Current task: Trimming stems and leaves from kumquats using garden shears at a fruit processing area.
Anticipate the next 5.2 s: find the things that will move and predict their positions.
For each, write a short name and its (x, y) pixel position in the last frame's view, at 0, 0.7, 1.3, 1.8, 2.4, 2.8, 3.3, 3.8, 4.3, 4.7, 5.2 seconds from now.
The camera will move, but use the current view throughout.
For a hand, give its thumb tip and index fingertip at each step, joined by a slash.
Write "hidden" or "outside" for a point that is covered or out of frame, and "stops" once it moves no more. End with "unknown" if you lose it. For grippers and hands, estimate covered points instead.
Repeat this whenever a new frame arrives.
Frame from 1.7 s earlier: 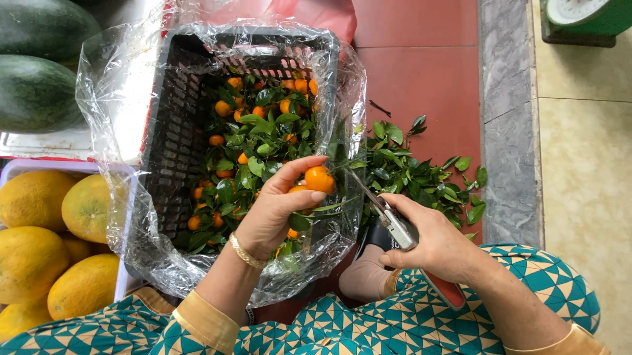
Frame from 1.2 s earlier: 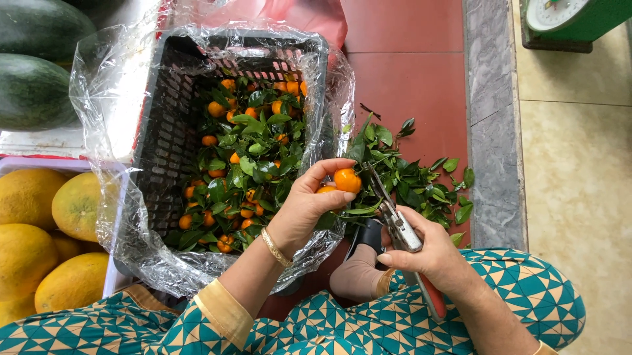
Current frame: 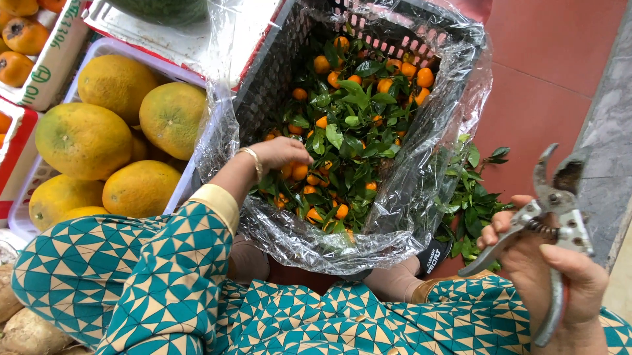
garden shears with red grip: (549, 225) (404, 145) (480, 126) (452, 141) (445, 165) (456, 164) (454, 170) (458, 177) (441, 183) (400, 180) (434, 171)
leafy kumquat sprig: (295, 169) outside hidden hidden hidden hidden hidden hidden hidden hidden hidden
pair of kumquats with leaves: hidden hidden hidden hidden (321, 158) (325, 153) (317, 163) (310, 171) (310, 166) (338, 182) (296, 167)
left hand: (310, 156)/(310, 160) outside (161, 59)/(173, 49) (325, 201)/(330, 200) (318, 166)/(329, 148) (324, 150)/(334, 120) (323, 177)/(318, 159) (320, 170)/(310, 168) (310, 161)/(316, 159) (337, 173)/(348, 167) (303, 181)/(298, 149)
right hand: (556, 250)/(517, 197) (406, 145)/(388, 141) (466, 166)/(447, 112) (438, 168)/(422, 127) (423, 206)/(413, 148) (431, 206)/(422, 148) (434, 211)/(422, 155) (437, 220)/(424, 157) (422, 221)/(410, 170) (393, 222)/(369, 172) (414, 201)/(401, 162)

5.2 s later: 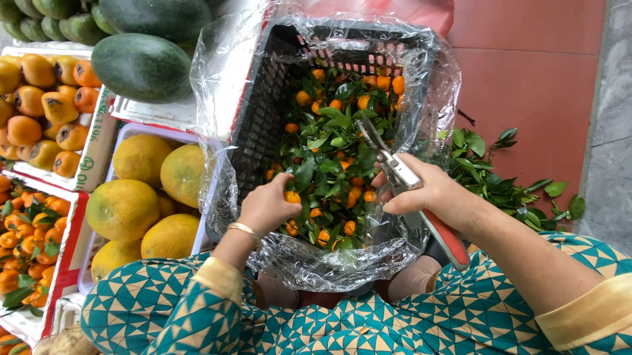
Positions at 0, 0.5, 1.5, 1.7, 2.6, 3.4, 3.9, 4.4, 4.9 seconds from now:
garden shears with red grip: (403, 177) (398, 211) (483, 271) (500, 277) (558, 246) (557, 232) (566, 227) (578, 230) (596, 236)
pair of kumquats with leaves: (293, 195) (299, 182) (461, 190) (498, 191) (481, 195) (478, 200) (489, 205) (494, 201) (481, 193)
left hand: (301, 208)/(292, 178) (309, 194)/(302, 162) (459, 204)/(478, 197) (495, 203)/(512, 196) (491, 217)/(497, 179) (490, 216)/(489, 185) (486, 222)/(508, 181) (487, 204)/(507, 199) (472, 175)/(488, 177)
right hand: (386, 211)/(374, 174) (387, 251)/(368, 186) (460, 289)/(466, 256) (478, 285)/(482, 253) (535, 280)/(521, 214) (513, 241)/(549, 197) (517, 234)/(554, 196) (522, 236)/(570, 195) (541, 235)/(606, 202)

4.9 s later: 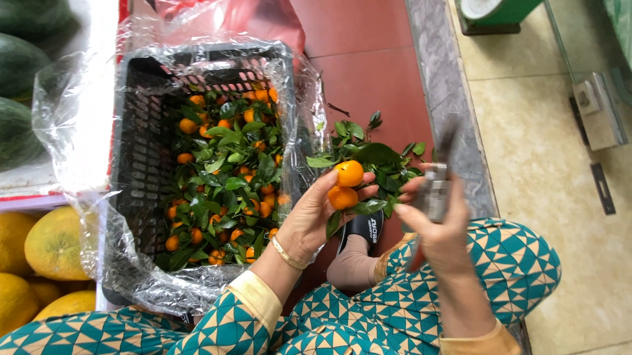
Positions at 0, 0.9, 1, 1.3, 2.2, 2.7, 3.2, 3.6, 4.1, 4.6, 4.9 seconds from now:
garden shears with red grip: (433, 194) (389, 186) (386, 185) (401, 170) (321, 157) (265, 149) (310, 156) (331, 181) (331, 211) (377, 225) (421, 226)
pair of kumquats with leaves: (347, 185) (349, 203) (347, 202) (245, 201) hidden hidden hidden hidden hidden hidden hidden
small leafy kumquat bunch: hidden hidden hidden hidden hidden hidden hidden (242, 214) (264, 198) (321, 197) (359, 184)
left hand: (333, 172)/(350, 170) (338, 193)/(349, 182) (335, 192)/(348, 186) (229, 192)/(258, 181) outside (176, 228)/(189, 214) (252, 226)/(250, 224) (220, 207)/(223, 201) (253, 211)/(248, 185) (320, 211)/(314, 186) (360, 195)/(342, 151)
right hand: (399, 206)/(430, 165) (370, 205)/(385, 166) (367, 208)/(381, 168) (384, 180)/(407, 147) unknown

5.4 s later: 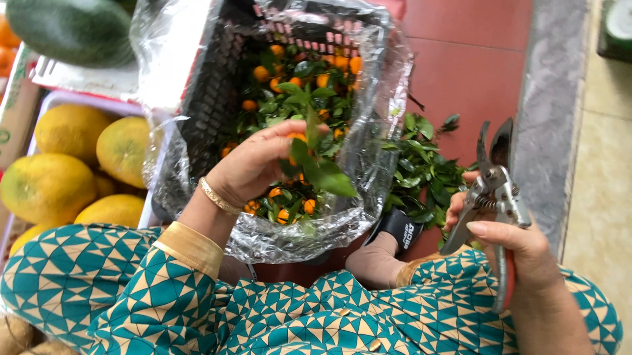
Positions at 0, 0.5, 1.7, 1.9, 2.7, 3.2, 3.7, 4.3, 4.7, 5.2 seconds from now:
garden shears with red grip: (493, 202) (460, 164) (395, 218) (407, 222) (439, 223) (480, 208) (356, 93) (287, 65) (311, 80) (323, 100)
small leafy kumquat bunch: (308, 153) (314, 178) (342, 175) (362, 176) (401, 176) (373, 136) outside hidden hidden hidden
left hand: (302, 152)/(328, 133) (307, 183)/(305, 182) (346, 164)/(353, 155) (372, 165)/(373, 164) (414, 166)/(407, 165) (365, 116)/(379, 119) outside (54, 114)/(63, 91) (297, 174)/(305, 150) (286, 182)/(284, 178)
right hand: (482, 229)/(471, 175) (448, 194)/(436, 139) (418, 237)/(400, 195) (429, 236)/(411, 197) (461, 244)/(438, 205) (479, 236)/(490, 197) (364, 141)/(340, 96) (282, 95)/(273, 77) (318, 90)/(283, 77) (334, 124)/(297, 102)

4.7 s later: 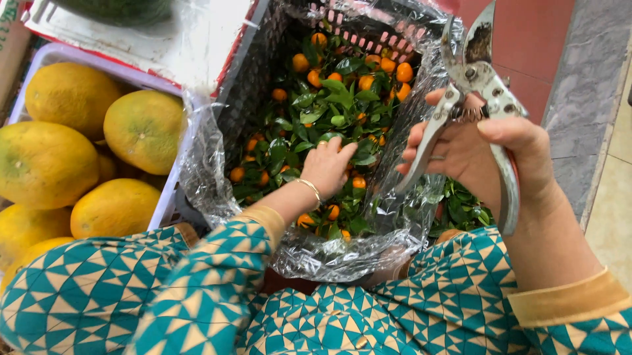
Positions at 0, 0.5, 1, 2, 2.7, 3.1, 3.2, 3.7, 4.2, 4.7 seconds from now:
garden shears with red grip: (476, 108) (496, 135) (486, 127) (476, 224) (486, 236) (517, 246) (525, 252) (512, 250) (511, 248) (507, 251)
kumquat sprig with dense leaves: hidden hidden (319, 158) (425, 139) (461, 154) (489, 160) (491, 162) (495, 171) (492, 172) (485, 175)
left hand: (339, 169)/(352, 147) (326, 176)/(324, 172) (320, 160)/(316, 150) (426, 145)/(439, 134) (448, 160)/(450, 162) (484, 164)/(490, 159) (487, 169)/(493, 163) (485, 177)/(488, 179) (479, 175)/(485, 179) (473, 178)/(478, 184)
right hand: (489, 122)/(431, 94) (514, 166)/(449, 127) (492, 157)/(439, 113) (471, 251)/(467, 200) (491, 265)/(476, 223) (505, 266)/(512, 232) (511, 271)/(520, 233) (502, 273)/(505, 229) (496, 273)/(503, 226) (491, 273)/(495, 230)

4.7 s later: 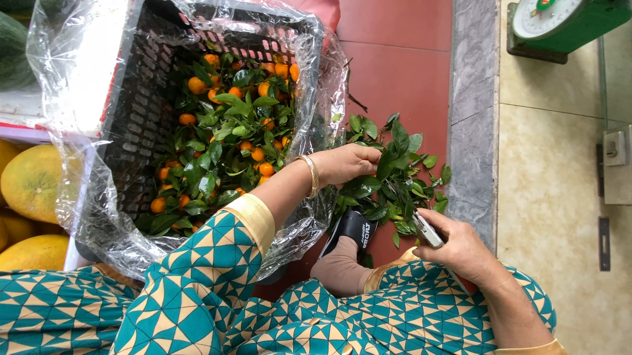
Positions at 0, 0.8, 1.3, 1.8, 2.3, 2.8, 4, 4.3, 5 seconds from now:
garden shears with red grip: (427, 230) (367, 154) (346, 149) (319, 144) (284, 136) (304, 152) (409, 119) (408, 126) (332, 137)
kumquat sprig with dense leaves: (385, 163) (102, 98) outside hidden hidden hidden hidden hidden hidden
left hand: (376, 168)/(383, 173) (70, 100)/(93, 84) outside outside (254, 223)/(246, 196) (263, 219)/(247, 180) (346, 173)/(351, 167) (371, 237)/(381, 185) (278, 236)/(269, 212)
right hand: (416, 255)/(413, 211) (367, 188)/(344, 146) unknown

